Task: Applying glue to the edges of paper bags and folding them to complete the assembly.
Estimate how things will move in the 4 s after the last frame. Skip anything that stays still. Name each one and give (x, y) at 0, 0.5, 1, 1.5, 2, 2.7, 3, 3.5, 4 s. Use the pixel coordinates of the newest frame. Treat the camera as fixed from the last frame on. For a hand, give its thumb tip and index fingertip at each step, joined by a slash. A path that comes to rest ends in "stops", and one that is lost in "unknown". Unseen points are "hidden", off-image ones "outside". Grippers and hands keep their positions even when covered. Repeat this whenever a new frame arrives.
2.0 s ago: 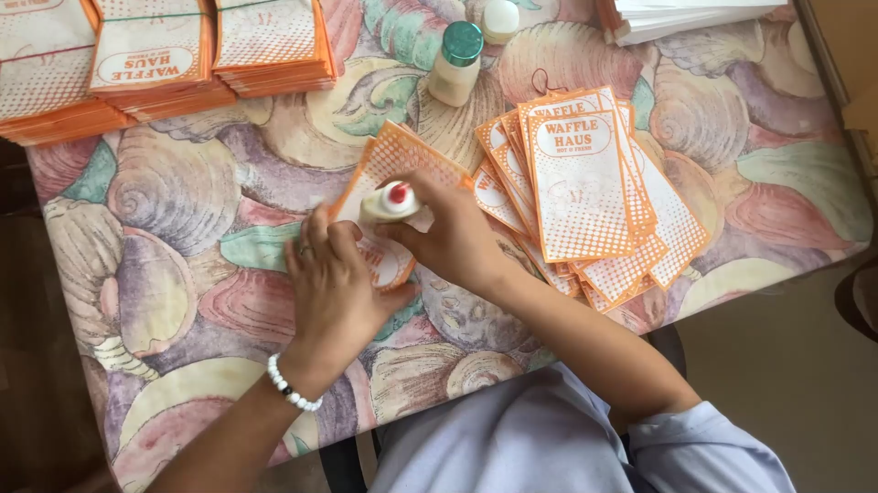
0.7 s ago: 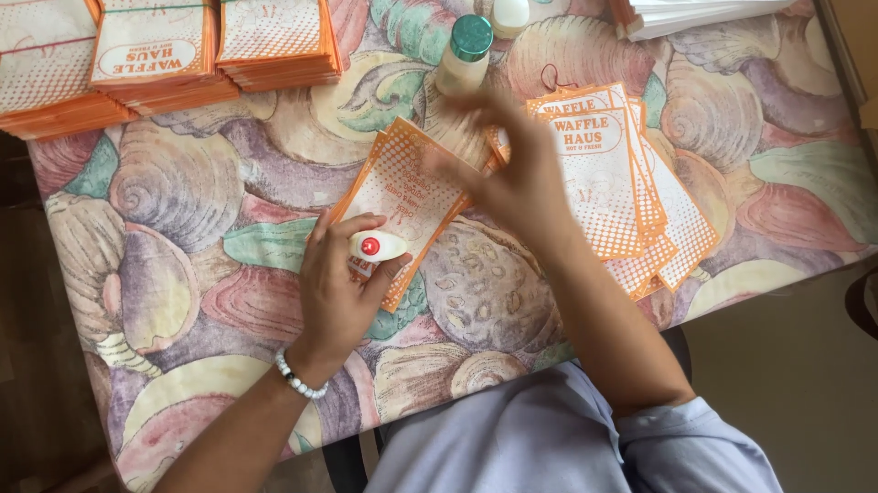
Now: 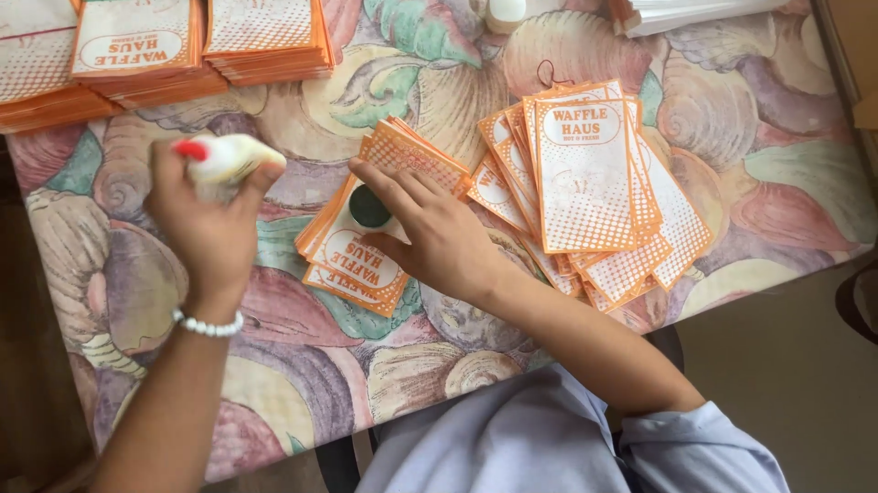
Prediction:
white glue bottle with red nozzle: (230, 159) (265, 88) stops
thick stack of orange-edged Waffle Haus paper bags: (587, 189) (587, 189) (587, 189) (569, 181) (557, 174) (566, 185) (576, 186) (728, 101) (655, 141)
left hand: (283, 158)/(210, 157) (307, 101)/(225, 69) (494, 312)/(480, 284) (547, 190)/(489, 164) (529, 210)/(478, 161) (540, 224)/(483, 163) (537, 223)/(482, 162) (637, 159)/(620, 97) (586, 170)/(565, 52)
right hand: (359, 238)/(356, 163) (498, 286)/(533, 176) (655, 136)/(685, 123) (569, 174)/(615, 140) (551, 180)/(574, 149) (587, 189)/(610, 130) (573, 200)/(594, 134) (673, 161)/(714, 90) (612, 162)/(652, 109)

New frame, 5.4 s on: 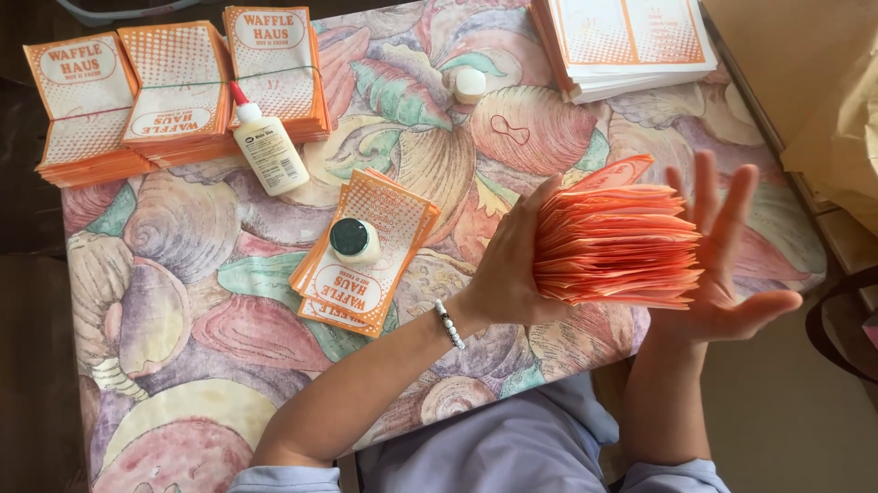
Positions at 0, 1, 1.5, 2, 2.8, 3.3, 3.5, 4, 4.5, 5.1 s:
thick stack of orange-edged Waffle Haus paper bags: (610, 240) (604, 232) (602, 228) (598, 226) (589, 234) (593, 248) (594, 247) (626, 237) (606, 223) (606, 237)
left hand: (573, 301)/(552, 181) (586, 293)/(540, 177) (578, 290)/(536, 187) (579, 290)/(544, 198) (562, 273)/(533, 244) (565, 271)/(547, 253) (566, 264)/(546, 264) (589, 258)/(565, 194) (565, 251)/(553, 196) (558, 253)/(551, 216)
right hand: (794, 305)/(745, 172) (737, 244)/(680, 168) (801, 272)/(756, 164) (772, 190)/(750, 144) (701, 266)/(630, 190) (605, 325)/(589, 250) (649, 315)/(705, 231) (658, 238)/(656, 228) (614, 243)/(644, 210) (724, 263)/(744, 164)

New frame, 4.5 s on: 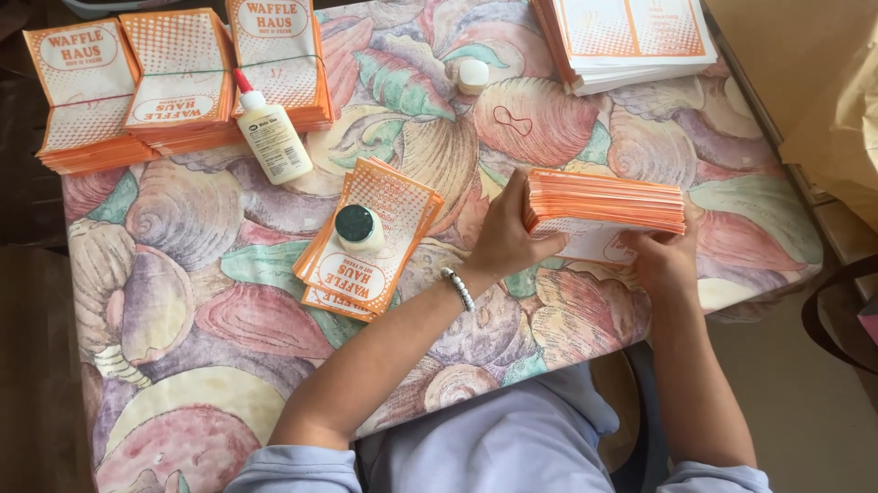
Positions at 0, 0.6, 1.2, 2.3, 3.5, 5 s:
thick stack of orange-edged Waffle Haus paper bags: (604, 214) (605, 225) (605, 224) (597, 229) (599, 231) (608, 223)
left hand: (563, 241)/(552, 187) (557, 242)/(550, 206) (559, 238)/(548, 215) (549, 231)/(546, 219) (543, 238)/(534, 199) (605, 254)/(579, 201)
right hand: (611, 234)/(642, 201) (720, 249)/(740, 152) (559, 246)/(547, 189) (560, 224)/(550, 218) (564, 221)/(555, 214) (663, 274)/(710, 199)

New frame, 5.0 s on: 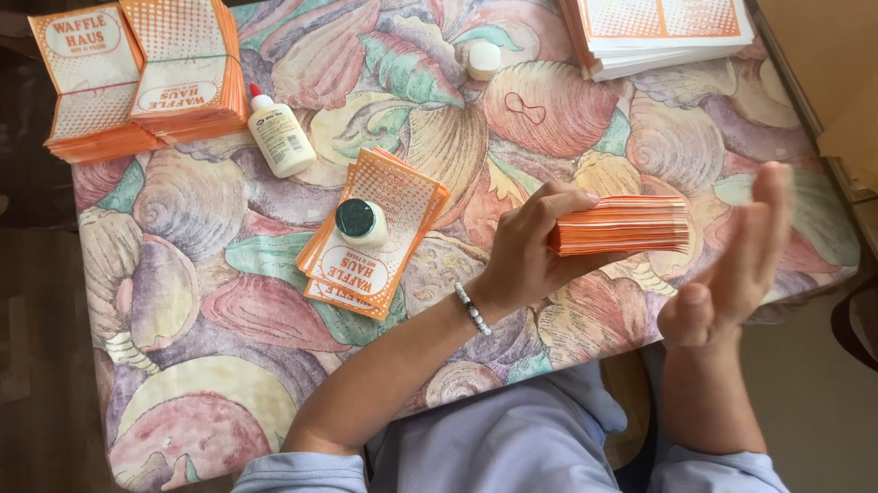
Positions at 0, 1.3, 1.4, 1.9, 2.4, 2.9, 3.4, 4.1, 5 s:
thick stack of orange-edged Waffle Haus paper bags: (620, 226) (606, 226) (606, 228) (608, 235) (606, 241) (598, 249) (602, 245) (581, 223) (579, 230)
left hand: (615, 258)/(589, 202) (611, 259)/(588, 195) (610, 263)/(591, 195) (601, 240)/(600, 221) (597, 241)/(602, 209) (588, 236)/(591, 217) (583, 224)/(585, 196) (555, 233)/(528, 239) (549, 231)/(526, 241)
right hand: (677, 284)/(733, 206) (648, 243)/(646, 189) (647, 244)/(643, 194) (641, 240)/(640, 205) (616, 241)/(634, 224) (613, 237)/(639, 203) (603, 256)/(631, 174) (576, 235)/(580, 215) (527, 107)/(531, 110)

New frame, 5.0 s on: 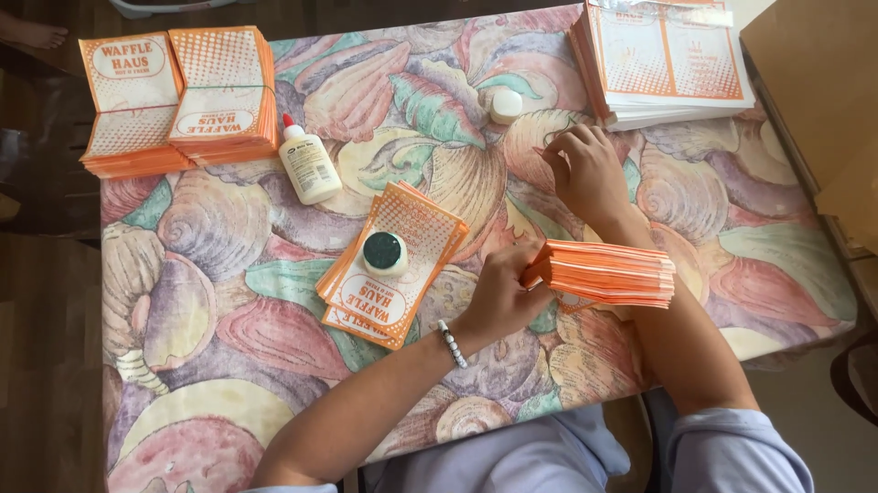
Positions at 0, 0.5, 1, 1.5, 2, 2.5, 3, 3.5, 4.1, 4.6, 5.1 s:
thick stack of orange-edged Waffle Haus paper bags: (601, 274) (601, 273) (589, 260) (591, 289) (591, 256) (591, 254) (596, 262) (582, 273) (582, 285) (582, 288) (588, 276)
red rubber band: (546, 147) (560, 170) (585, 212) (608, 223) (628, 233) (616, 262) (622, 271) (617, 256) (585, 249) (548, 270) hidden
left hand: (572, 273)/(548, 280) (583, 276)/(573, 248) (571, 270)/(573, 241) (546, 293)/(560, 285) (561, 279)/(565, 255) (562, 271)/(565, 255) (603, 291)/(583, 233) (586, 242)/(559, 268) (548, 229)/(521, 257) (558, 278)/(505, 270) (547, 294)/(509, 275)
right hand: (547, 149)/(551, 152) (579, 255)/(561, 251) (598, 167)/(577, 165) (435, 222)/(406, 234) (703, 240)/(734, 230) (596, 281)/(604, 221) (588, 263)/(605, 225) (599, 267)/(624, 210) (589, 281)/(624, 210) (597, 319)/(615, 215) (592, 293)/(598, 259)

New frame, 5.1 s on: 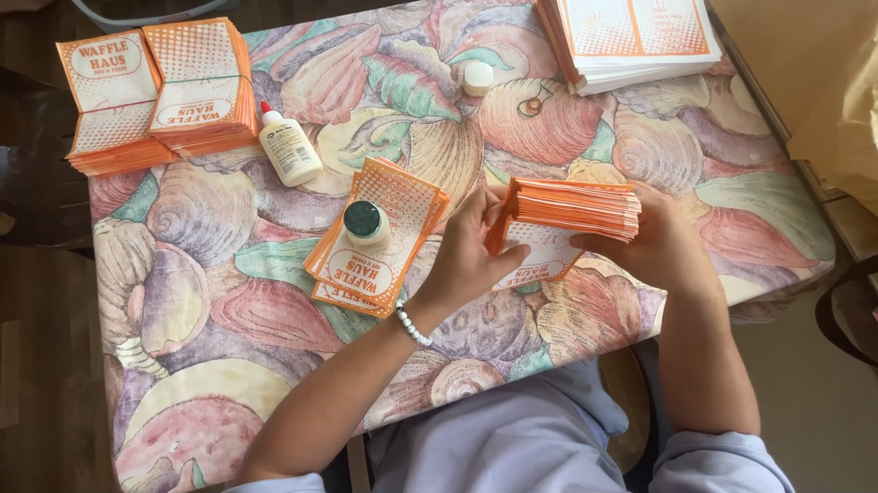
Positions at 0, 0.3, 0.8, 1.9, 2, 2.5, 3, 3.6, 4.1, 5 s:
thick stack of orange-edged Waffle Haus paper bags: (562, 226) (566, 228) (569, 221) (561, 224) (560, 225) (550, 199) (571, 206) (566, 204) (560, 201) (567, 216)
left hand: (525, 247)/(485, 230) (517, 239)/(479, 242) (517, 234)/(483, 249) (526, 234)/(501, 210) (540, 238)/(521, 205) (532, 219)/(509, 186) (545, 214)/(531, 198) (535, 233)/(528, 195) (540, 234)/(524, 202) (560, 205)/(566, 191)
right hand: (569, 244)/(571, 210) (563, 242)/(573, 209) (576, 247)/(587, 224) (559, 234)/(562, 224) (553, 234)/(551, 235) (542, 246)/(561, 222) (552, 232)/(553, 206) (548, 248)/(560, 201) (495, 272)/(514, 178) (599, 216)/(581, 201)

